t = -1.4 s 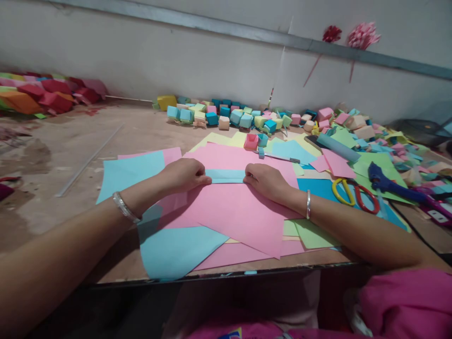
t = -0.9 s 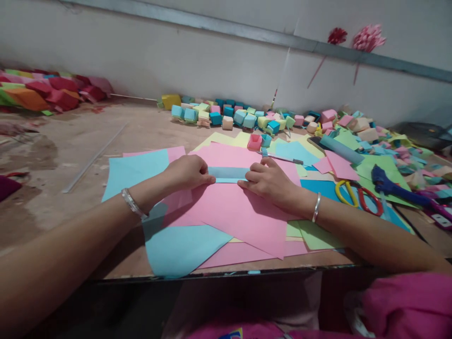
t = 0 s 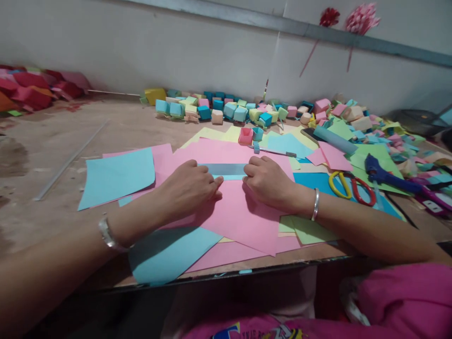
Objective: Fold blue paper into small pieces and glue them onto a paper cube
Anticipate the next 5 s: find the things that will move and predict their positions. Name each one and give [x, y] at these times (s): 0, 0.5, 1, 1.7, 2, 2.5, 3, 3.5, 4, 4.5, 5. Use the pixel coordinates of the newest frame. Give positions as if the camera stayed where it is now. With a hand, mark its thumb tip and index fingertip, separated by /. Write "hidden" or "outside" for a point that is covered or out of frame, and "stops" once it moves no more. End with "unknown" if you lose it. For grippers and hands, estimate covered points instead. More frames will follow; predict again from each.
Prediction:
light blue folded paper strip: [223, 171] [220, 170] [223, 168] [224, 157] [224, 158] [225, 168] [227, 176] stops
left hand: [219, 195]/[216, 188] [202, 192]/[185, 200] [208, 183]/[192, 184] unknown
right hand: [247, 179]/[254, 188] [264, 188]/[262, 194] [243, 173]/[238, 157] [238, 181]/[235, 178] [225, 205]/[222, 196] [247, 165]/[247, 174] [242, 174]/[244, 182] [246, 178]/[247, 180] [245, 176]/[253, 180] [246, 176]/[254, 179] [245, 176]/[252, 176]

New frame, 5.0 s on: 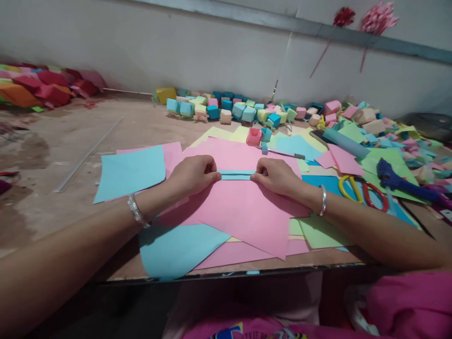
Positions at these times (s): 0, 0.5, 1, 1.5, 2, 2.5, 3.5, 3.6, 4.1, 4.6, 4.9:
light blue folded paper strip: [236, 175] [238, 174] [237, 174] [235, 174] [236, 174] [233, 175] [236, 178] [237, 182] [234, 169] [233, 162] [233, 155]
left hand: [220, 175]/[213, 177] [221, 179]/[224, 188] [225, 186]/[221, 188] [198, 184]/[200, 192] [216, 165]/[219, 161] [219, 174]/[220, 176] [229, 179]/[229, 182] [235, 186]/[232, 187] [218, 169]/[219, 174] [215, 154]/[215, 156] [208, 140]/[214, 147]
right hand: [253, 176]/[260, 176] [253, 174]/[256, 175] [248, 181]/[252, 186] [265, 186]/[265, 192] [263, 184]/[264, 192] [257, 174]/[254, 178] [251, 175]/[252, 182] [247, 179]/[249, 187] [252, 175]/[249, 173] [251, 167]/[251, 171] [257, 163]/[251, 164]

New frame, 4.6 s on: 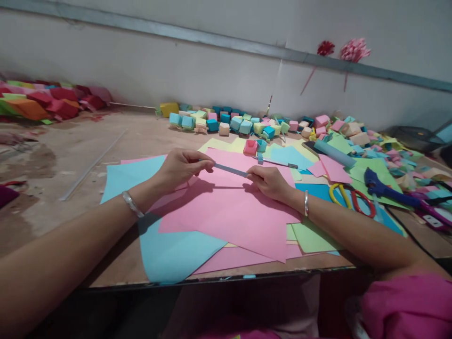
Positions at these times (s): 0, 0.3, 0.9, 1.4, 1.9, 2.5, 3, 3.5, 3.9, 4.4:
light blue folded paper strip: [231, 170] [231, 165] [220, 169] [221, 169] [225, 190] [235, 186] [235, 189] [237, 181] [236, 177] [234, 175]
left hand: [215, 163]/[215, 166] [209, 151]/[214, 157] [232, 181]/[228, 178] [229, 181]/[228, 178] [227, 171]/[224, 177] [234, 188]/[238, 186] [237, 195]/[244, 190] [233, 183]/[235, 182] [228, 176]/[229, 172] [227, 172]/[227, 170]
right hand: [248, 176]/[248, 179] [253, 172]/[248, 173] [237, 200]/[222, 192] [240, 197]/[229, 198] [236, 215]/[235, 218] [242, 185]/[242, 188] [240, 189]/[237, 188] [241, 190]/[237, 180] [243, 185]/[243, 177] [243, 182]/[236, 176]

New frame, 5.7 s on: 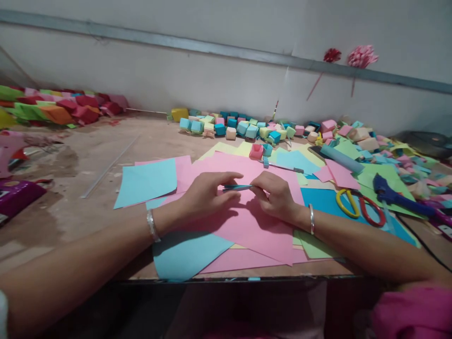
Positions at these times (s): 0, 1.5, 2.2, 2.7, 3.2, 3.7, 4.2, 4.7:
light blue folded paper strip: [238, 187] [242, 197] [245, 200] [242, 203] [243, 202] [242, 203] stops
left hand: [237, 193]/[242, 182] [244, 197]/[243, 203] [248, 197]/[246, 208] [246, 201]/[240, 211] [241, 203]/[241, 211] [242, 199]/[244, 205] [242, 202]/[241, 212] [241, 203]/[242, 210]
right hand: [254, 186]/[252, 194] [248, 194]/[248, 193] [250, 193]/[249, 195] [248, 199]/[248, 198] [250, 199]/[246, 199] [250, 195]/[244, 200] [248, 200]/[244, 203] [247, 204]/[243, 209]

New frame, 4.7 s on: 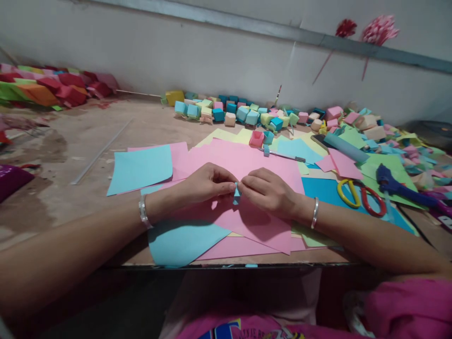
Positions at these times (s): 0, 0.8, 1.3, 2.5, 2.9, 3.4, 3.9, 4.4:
light blue folded paper strip: [237, 192] [242, 183] [242, 183] [241, 178] [238, 180] [240, 182] [238, 188] [240, 186]
left hand: [239, 190]/[239, 198] [240, 188]/[243, 189] [236, 187]/[240, 189] [229, 179]/[234, 182] [235, 176]/[234, 175] [233, 178]/[236, 181] [231, 184]/[232, 189] [237, 183]/[236, 190]
right hand: [244, 192]/[240, 197] [246, 183]/[251, 191] [245, 183]/[248, 190] [245, 181]/[241, 179] [244, 181]/[238, 178] [243, 185]/[242, 181] [241, 190]/[238, 184] [241, 189]/[235, 182]

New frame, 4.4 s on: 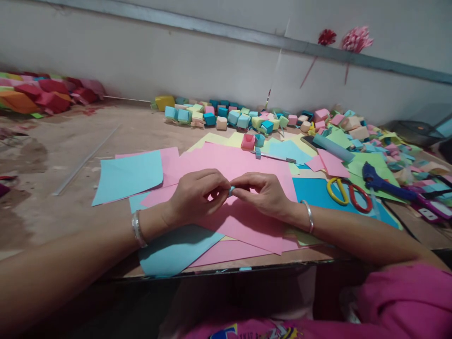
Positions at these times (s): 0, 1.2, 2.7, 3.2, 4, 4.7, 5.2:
light blue folded paper strip: [232, 190] [230, 192] [230, 192] [233, 174] [235, 176] [231, 176] [231, 183]
left hand: [228, 187]/[228, 194] [226, 190]/[226, 193] [233, 185]/[230, 189] [233, 174]/[231, 172] [233, 176]/[227, 179] [229, 180]/[228, 179] [230, 186]/[231, 184]
right hand: [233, 193]/[227, 187] [232, 193]/[227, 189] [233, 188]/[238, 192] [238, 176]/[238, 175] [242, 179]/[232, 163] [237, 179]/[227, 176] [237, 186]/[228, 180]

